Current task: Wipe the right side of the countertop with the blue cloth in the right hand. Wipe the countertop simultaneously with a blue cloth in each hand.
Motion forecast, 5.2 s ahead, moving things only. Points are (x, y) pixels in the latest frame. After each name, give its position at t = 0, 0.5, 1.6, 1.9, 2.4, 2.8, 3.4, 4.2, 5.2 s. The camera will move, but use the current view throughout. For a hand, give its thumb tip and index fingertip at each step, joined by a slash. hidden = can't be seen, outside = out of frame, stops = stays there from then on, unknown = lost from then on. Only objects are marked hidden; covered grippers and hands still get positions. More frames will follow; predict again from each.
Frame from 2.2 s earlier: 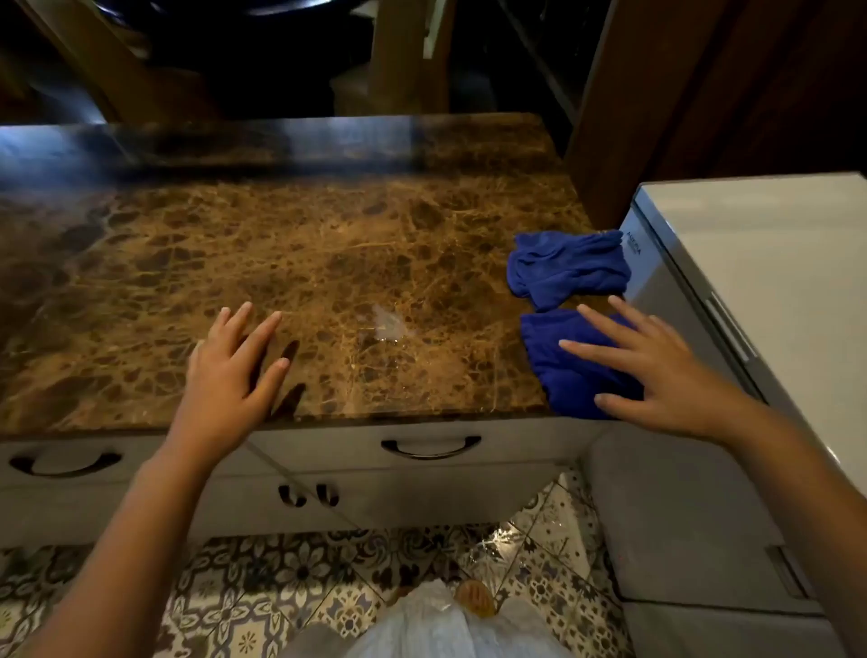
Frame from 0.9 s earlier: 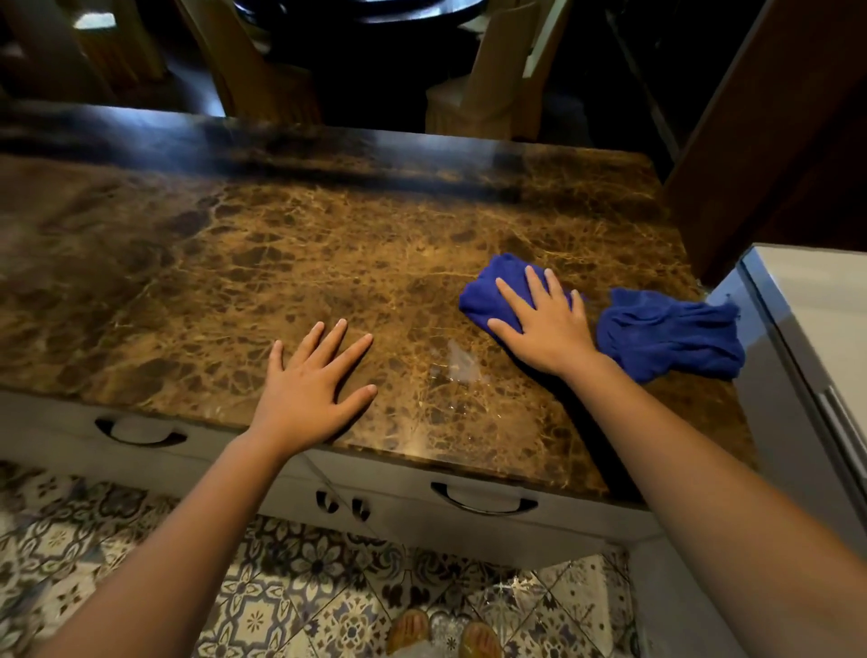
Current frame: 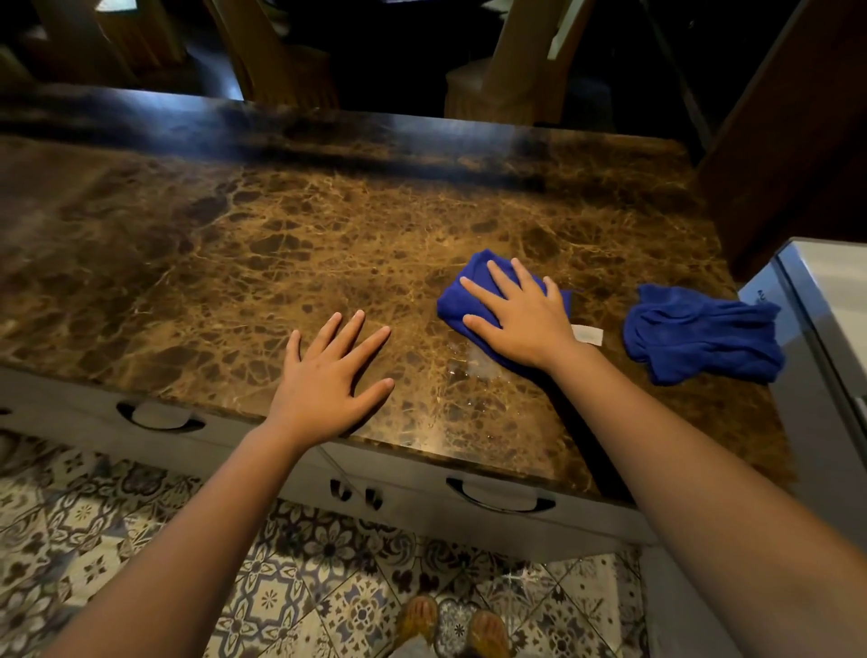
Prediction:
dark blue cloth with white tag: (499, 307) (465, 442) (552, 461) (708, 477) (727, 455) (733, 465) stops
crumpled blue cloth: (703, 334) (703, 334) (703, 334) (703, 334) (703, 334) (703, 334) (703, 334) (716, 334) (396, 311)
left hand: (390, 377)/(387, 323) (370, 359)/(383, 323) (369, 358)/(385, 324) (369, 358)/(385, 325) (370, 359)/(384, 323) (370, 359)/(384, 324) (446, 327)/(449, 286) (710, 359)/(733, 331) (384, 331)/(383, 314)
right hand: (464, 315)/(462, 277) (442, 488)/(417, 435) (560, 495)/(546, 461) (728, 467)/(714, 420) (678, 457)/(706, 417) (678, 499)/(682, 431) (676, 465)/(657, 413) (675, 464)/(660, 408) (641, 446)/(634, 387)

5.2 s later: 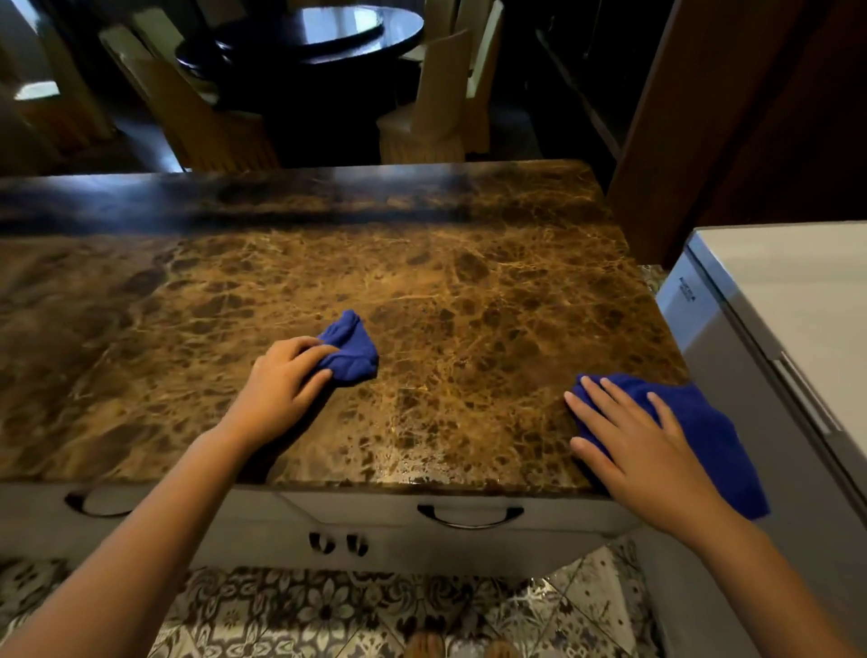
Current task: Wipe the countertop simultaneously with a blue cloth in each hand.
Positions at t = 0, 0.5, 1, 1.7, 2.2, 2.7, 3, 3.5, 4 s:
crumpled blue cloth: (343, 351) (335, 334) (361, 344) (379, 466) (304, 349) (388, 300) (436, 332) (452, 460) (374, 421)
left hand: (331, 373)/(331, 356) (347, 349)/(352, 311) (388, 366)/(399, 332) (401, 499)/(413, 462) (300, 370)/(300, 337) (416, 315)/(423, 285) (459, 353)/(475, 324) (472, 497)/(503, 462) (368, 396)/(393, 417)
right hand: (578, 438)/(568, 385) (582, 418)/(573, 375) stops

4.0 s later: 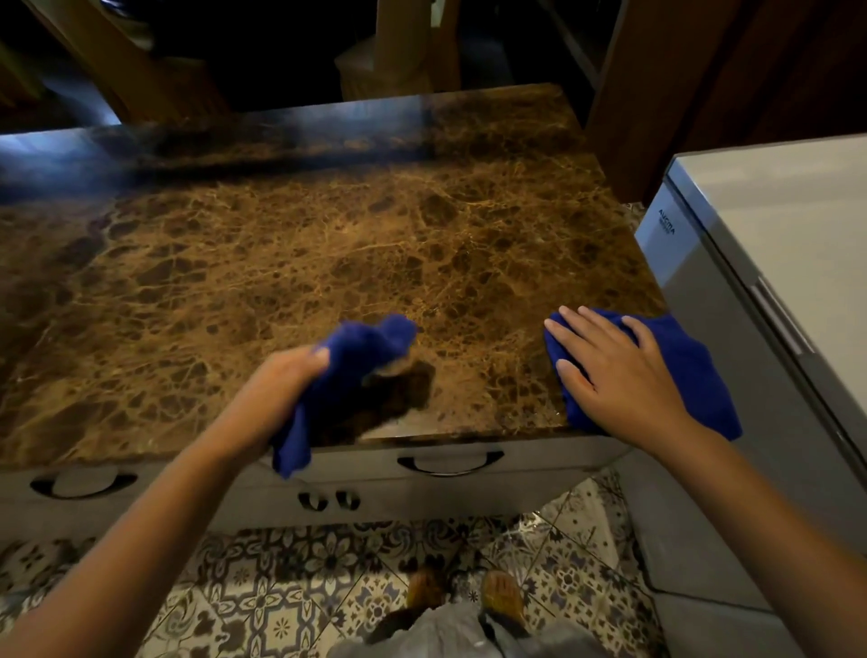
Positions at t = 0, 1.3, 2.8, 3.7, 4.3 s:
crumpled blue cloth: (339, 377) (495, 387) (604, 251) (604, 256) (591, 262)
left hand: (330, 352)/(358, 371) (532, 424)/(556, 385) (598, 261)/(613, 239) (587, 286)/(614, 248) (364, 295)/(354, 276)
right hand: (558, 355)/(549, 317) (590, 352)/(565, 310) (581, 353)/(564, 311) stops

